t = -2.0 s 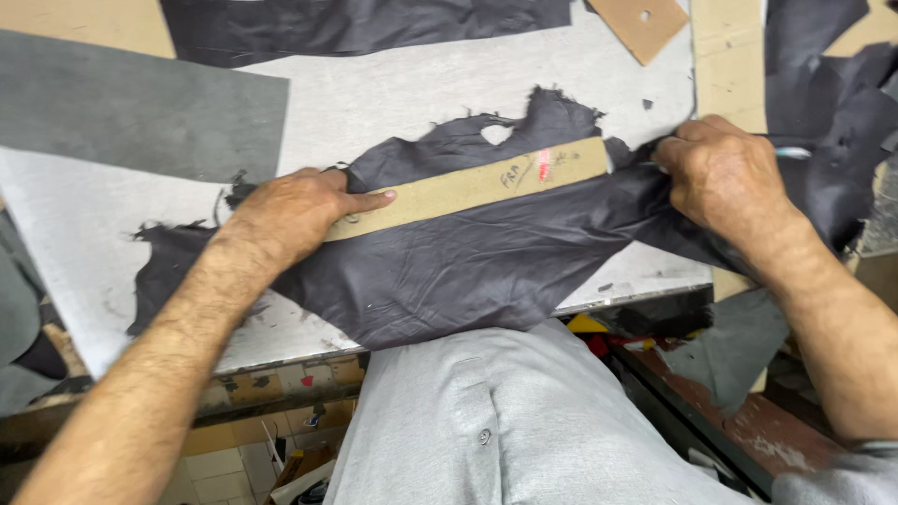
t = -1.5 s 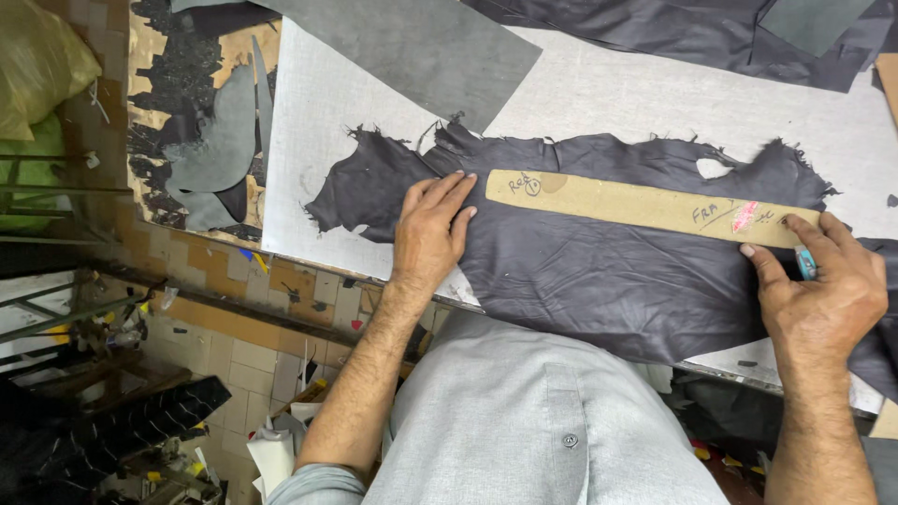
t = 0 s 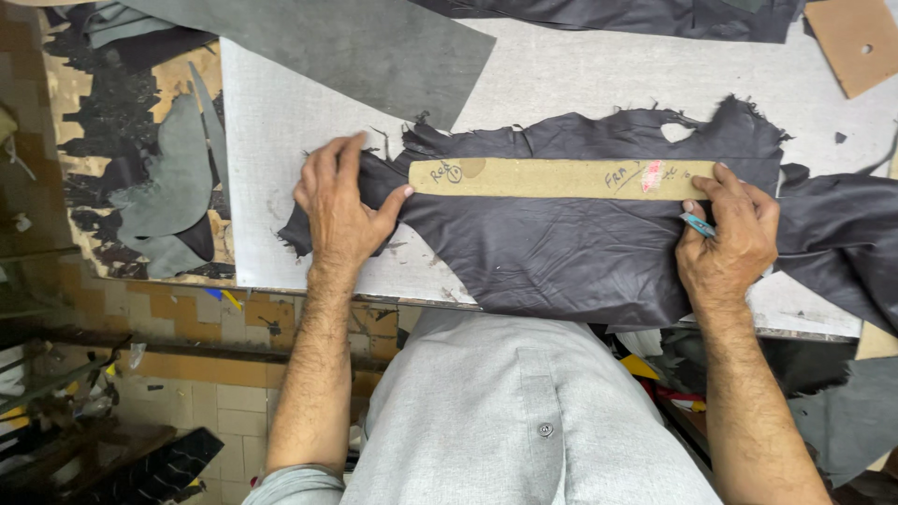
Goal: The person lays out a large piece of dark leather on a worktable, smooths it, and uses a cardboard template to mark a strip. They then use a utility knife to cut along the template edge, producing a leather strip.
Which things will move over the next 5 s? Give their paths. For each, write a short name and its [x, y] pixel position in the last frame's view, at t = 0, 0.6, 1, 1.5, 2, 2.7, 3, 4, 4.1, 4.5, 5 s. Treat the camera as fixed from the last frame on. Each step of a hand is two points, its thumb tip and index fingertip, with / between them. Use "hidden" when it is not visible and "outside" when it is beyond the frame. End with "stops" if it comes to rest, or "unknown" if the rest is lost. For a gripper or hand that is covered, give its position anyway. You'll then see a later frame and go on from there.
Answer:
long narrow cardboard template: [561, 178] [573, 178] [569, 179] [556, 179] [552, 178] [546, 177] [542, 178] [542, 178] [542, 178] [542, 178] [551, 178]
blue utility knife: [699, 226] [700, 220] [698, 222] [691, 225] [687, 224] [513, 170] [493, 157] [495, 200] [490, 196] [514, 201] [582, 192]
large dark leather hide: [603, 252] [590, 245] [597, 244] [583, 247] stops
left hand: [407, 193]/[365, 149] [353, 183]/[335, 172] [358, 179]/[374, 151] [428, 200]/[423, 181] [424, 197]/[419, 181] [419, 202]/[434, 175] [418, 199]/[424, 184] [416, 169]/[437, 167] [418, 169]/[433, 167] [416, 171]/[442, 172] [419, 183]/[445, 163]
right hand: [688, 201]/[699, 189] [686, 213]/[702, 195] [679, 208]/[696, 189] [676, 202]/[683, 187] [674, 203]/[676, 188] [524, 177]/[517, 170] [415, 159]/[416, 155] [428, 202]/[418, 195] [417, 195]/[413, 192] [454, 210]/[437, 194] [573, 194]/[568, 185]

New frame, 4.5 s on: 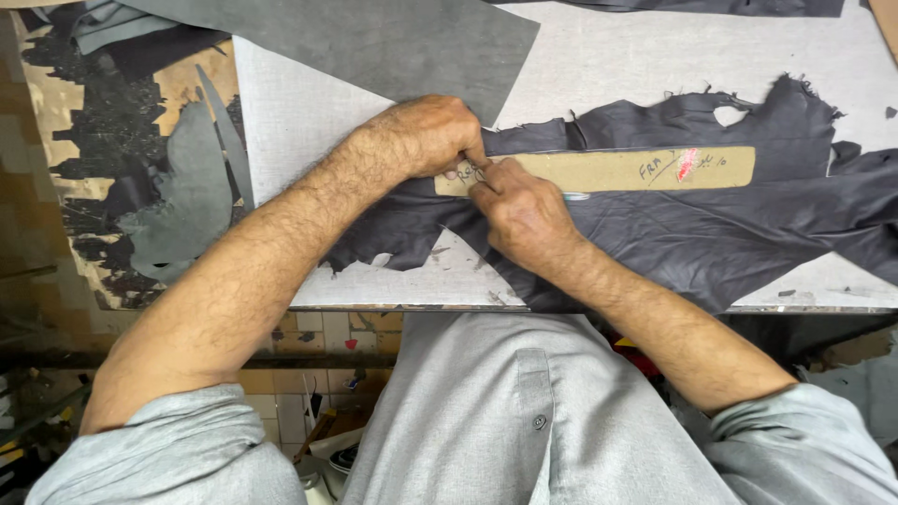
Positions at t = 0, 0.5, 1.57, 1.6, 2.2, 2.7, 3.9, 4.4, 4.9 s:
long narrow cardboard template: [596, 171] [606, 170] [613, 221] stops
blue utility knife: [568, 196] [637, 183] [462, 71] [462, 62] [508, 126] outside outside [787, 105] [746, 189]
straight dark leather strip: hidden hidden [584, 156] [584, 156] [584, 156] [656, 175] [684, 43] outside outside
ragged dark leather offcut with a hole: hidden hidden hidden hidden [669, 114] [669, 114] [669, 114] [660, 114] [682, 174]
left hand: [457, 170]/[483, 169] [462, 182]/[488, 159] [406, 200]/[396, 179] [404, 202]/[396, 179] [414, 209]/[393, 187] [472, 193]/[453, 155] [457, 69]/[456, 70] [531, 137]/[527, 93] [650, 186]/[654, 178]
right hand: [503, 209]/[484, 193] [630, 186]/[624, 177] [459, 163]/[437, 168] [463, 156]/[440, 161] [518, 142]/[506, 123] [849, 160]/[897, 128] [889, 55]/outside [757, 131]/[800, 67] [729, 192]/[741, 177]

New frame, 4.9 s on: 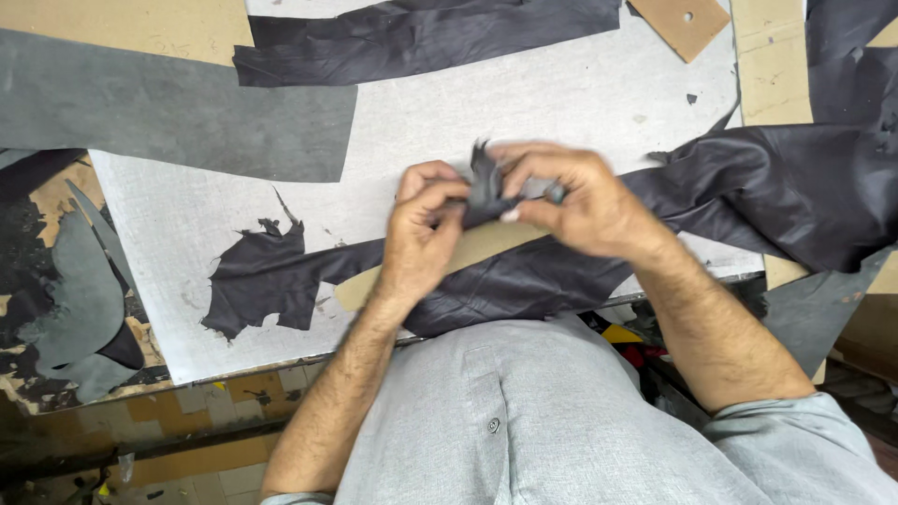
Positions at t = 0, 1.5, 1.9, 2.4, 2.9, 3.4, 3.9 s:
long narrow cardboard template: [474, 247] [396, 233] [498, 160] [569, 109] stops
blue utility knife: [556, 194] [536, 205] [598, 140] [700, 64] stops
large dark leather hide: [554, 274] [466, 245] [469, 233] [465, 221] stops
straight dark leather strip: [435, 46] [435, 46] [435, 46] [466, 33] [459, 39] [466, 40] [467, 41]
left hand: [467, 208]/[469, 201] [170, 215]/[127, 176] [259, 185]/[220, 150] [299, 66]/[266, 41] [310, 61]/[289, 45] [309, 62]/[312, 42] [309, 45]/[297, 10]
right hand: [521, 203]/[523, 188] [498, 234]/[473, 182] [588, 173]/[576, 123] [371, 70]/[356, 29] [381, 78]/[346, 71] [390, 76]/[348, 59] [382, 74]/[344, 54]

